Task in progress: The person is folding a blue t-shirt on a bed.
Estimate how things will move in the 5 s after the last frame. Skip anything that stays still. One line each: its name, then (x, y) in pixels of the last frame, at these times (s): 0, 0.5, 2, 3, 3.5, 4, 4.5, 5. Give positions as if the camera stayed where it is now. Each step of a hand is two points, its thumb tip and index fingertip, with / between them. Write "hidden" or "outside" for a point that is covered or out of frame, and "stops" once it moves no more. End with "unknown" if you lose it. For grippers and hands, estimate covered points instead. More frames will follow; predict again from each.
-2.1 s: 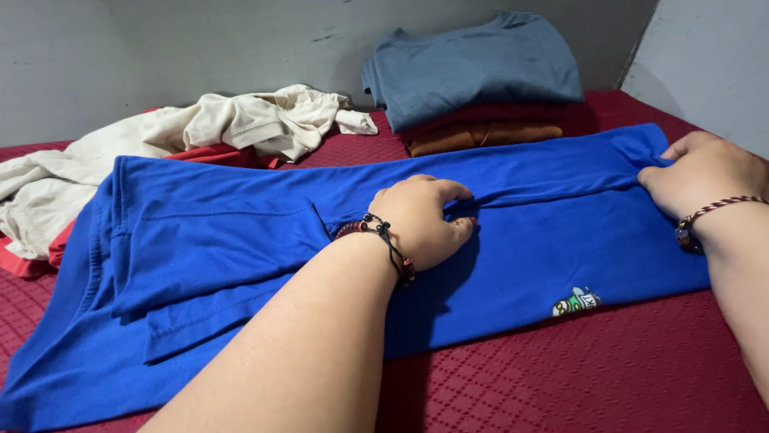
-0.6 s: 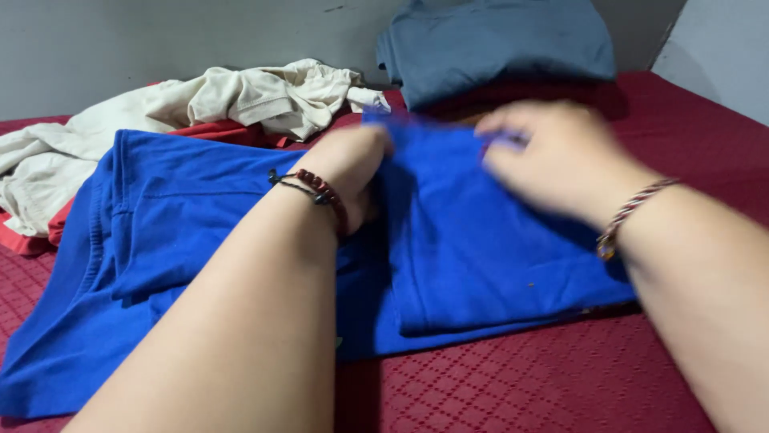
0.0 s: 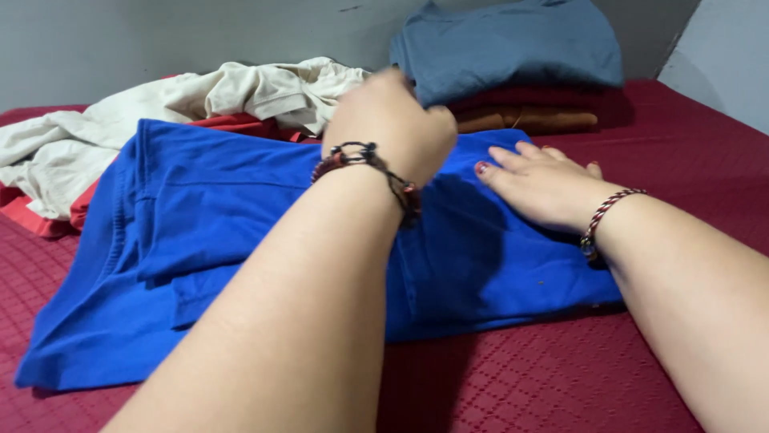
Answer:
royal blue t-shirt with green car print: (342, 235) (352, 241) (345, 239) (349, 239) (348, 242) (350, 233) (358, 241) (346, 246)
left hand: (424, 120)/(396, 99) (479, 196)/(432, 191) (449, 183)/(409, 168) (422, 182)/(402, 165) (408, 173)/(407, 157) (410, 178)/(413, 172) (454, 188)/(446, 186) (413, 175)/(415, 162)
right hand: (480, 174)/(496, 148) (503, 151)/(502, 121) (467, 160)/(479, 134) (495, 164)/(515, 139) (434, 199)/(434, 165) (472, 188)/(478, 157) (519, 166)/(534, 152) (457, 221)/(467, 150)

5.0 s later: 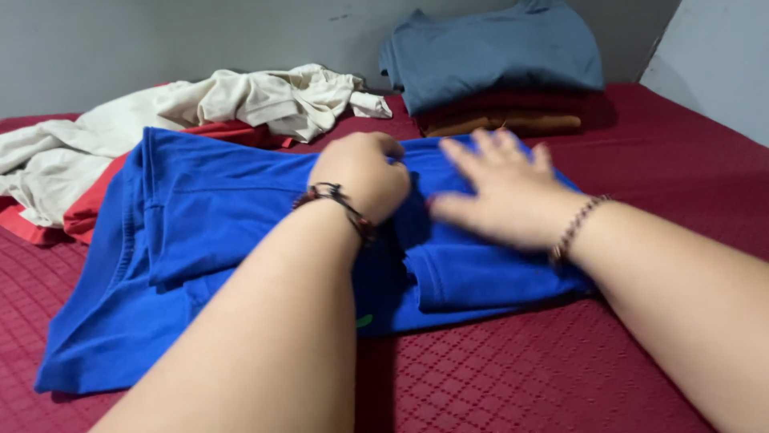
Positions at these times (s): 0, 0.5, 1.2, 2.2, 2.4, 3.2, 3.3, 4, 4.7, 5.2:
royal blue t-shirt with green car print: (330, 244) (333, 241) (342, 239) (347, 239) (335, 244) (338, 244) (337, 241) (340, 239) (344, 244) (370, 232)
left hand: (393, 174)/(396, 161) (391, 180)/(395, 171) (391, 180)/(393, 173) (505, 191)/(473, 170) (525, 188)/(510, 168) (534, 168)/(512, 151) (536, 181)/(506, 158) (446, 162)/(423, 146) (300, 175)/(284, 154) (241, 158)/(233, 148)
right hand: (437, 217)/(446, 149) (455, 296)/(439, 219) (486, 257)/(480, 281) (541, 180)/(575, 187) (554, 222)/(627, 238) (594, 182)/(598, 174) (533, 139)/(522, 136) (466, 157)/(460, 158) (404, 172)/(410, 151) (326, 200)/(337, 161)

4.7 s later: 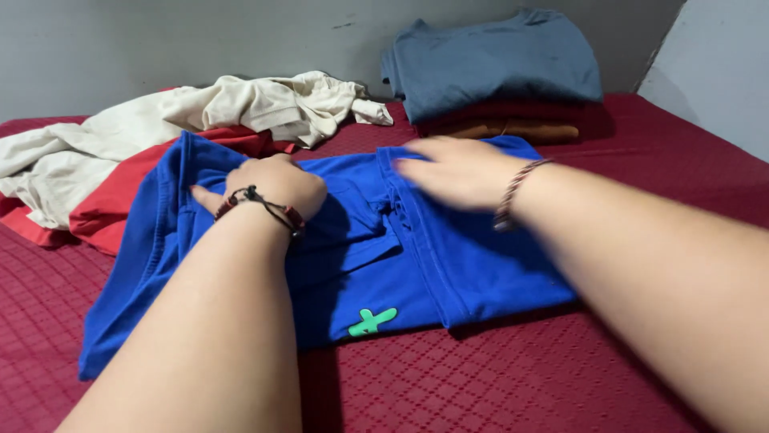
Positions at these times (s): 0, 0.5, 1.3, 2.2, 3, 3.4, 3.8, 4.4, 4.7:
royal blue t-shirt with green car print: (342, 247) (369, 235) (364, 237) (367, 233) (360, 237) (365, 233) (359, 238) (363, 234) (372, 234)
left hand: (300, 178)/(284, 158) (243, 161)/(235, 152) (254, 189)/(226, 140) (225, 190)/(239, 176) (268, 175)/(244, 159) (263, 180)/(217, 145) (330, 188)/(312, 168) (393, 178)/(365, 161) (422, 167)/(388, 143)
right hand: (402, 177)/(408, 155) (325, 203)/(337, 165) (349, 183)/(345, 166) (362, 188)/(338, 179) (317, 247)/(312, 234) (363, 165)/(350, 157) (411, 182)/(420, 156) (477, 176)/(472, 151) (506, 152)/(517, 139)

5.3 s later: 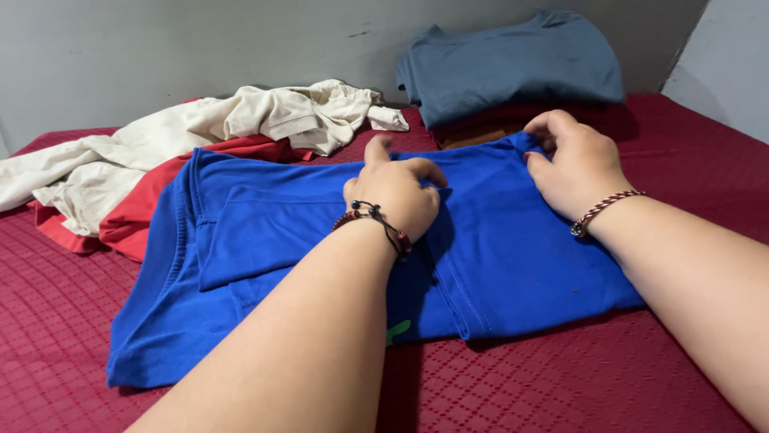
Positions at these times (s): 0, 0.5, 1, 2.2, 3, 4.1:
left hand: (425, 190)/(441, 165) (423, 189)/(427, 176) (417, 190)/(424, 131) (482, 234)/(452, 194) (450, 199)/(423, 173) (505, 233)/(474, 188)
right hand: (529, 157)/(535, 130) (563, 127)/(553, 106) (544, 157)/(531, 137) (532, 165)/(554, 151) (519, 174)/(522, 156) (549, 174)/(601, 174)

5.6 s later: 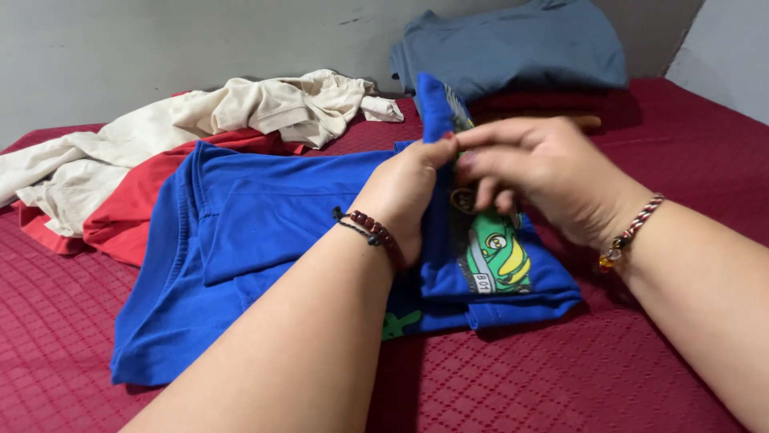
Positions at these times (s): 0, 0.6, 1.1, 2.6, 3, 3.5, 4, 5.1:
royal blue t-shirt with green car print: (348, 241) (333, 247) (334, 240) (340, 248) (332, 246) (339, 247) (402, 219) (406, 232)
left hand: (448, 136)/(474, 141) (405, 184)/(417, 173) (402, 181)/(393, 160) (402, 197)/(401, 190) (389, 126)/(385, 100) (447, 182)/(417, 166) (426, 149)/(392, 106) (393, 175)/(405, 147)
right hand: (468, 172)/(448, 146) (444, 202)/(449, 149) (417, 174)/(418, 170) (409, 174)/(402, 127) (408, 209)/(399, 175) (455, 173)/(470, 163) (487, 128)/(487, 84) (451, 167)/(477, 158)

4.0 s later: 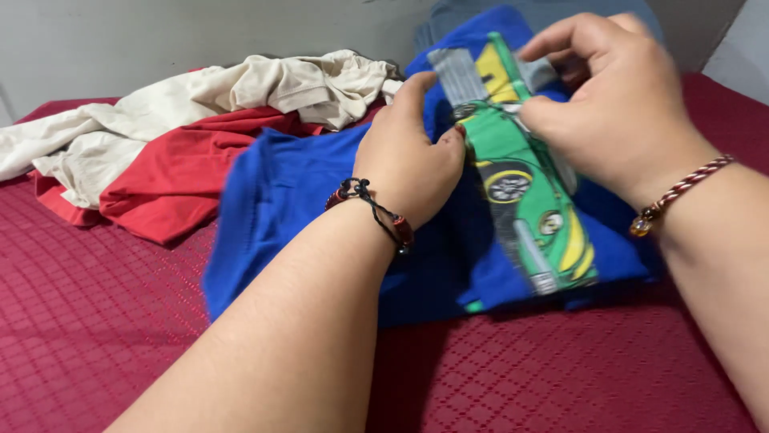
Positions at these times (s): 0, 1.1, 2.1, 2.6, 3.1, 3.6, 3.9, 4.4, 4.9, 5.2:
royal blue t-shirt with green car print: (427, 204) (428, 219) (429, 226) (423, 225) (424, 229) (433, 228) (432, 230) (429, 227) (422, 226) (421, 228)
left hand: (457, 133)/(422, 87) (418, 160)/(430, 132) (436, 158)/(418, 160) (461, 161)/(449, 147) (457, 168)/(459, 159) (454, 164)/(451, 158) (455, 163)/(443, 157) (449, 163)/(433, 135) (474, 177)/(460, 161) (470, 179)/(460, 168)
right hand: (522, 113)/(526, 66) (480, 153)/(506, 146) (517, 241)/(536, 246) (485, 171)/(470, 141) (476, 295)/(518, 257) (502, 253)/(515, 262) (522, 274)/(537, 270) (488, 158)/(473, 145) (495, 158)/(481, 146) (496, 163)/(505, 153)

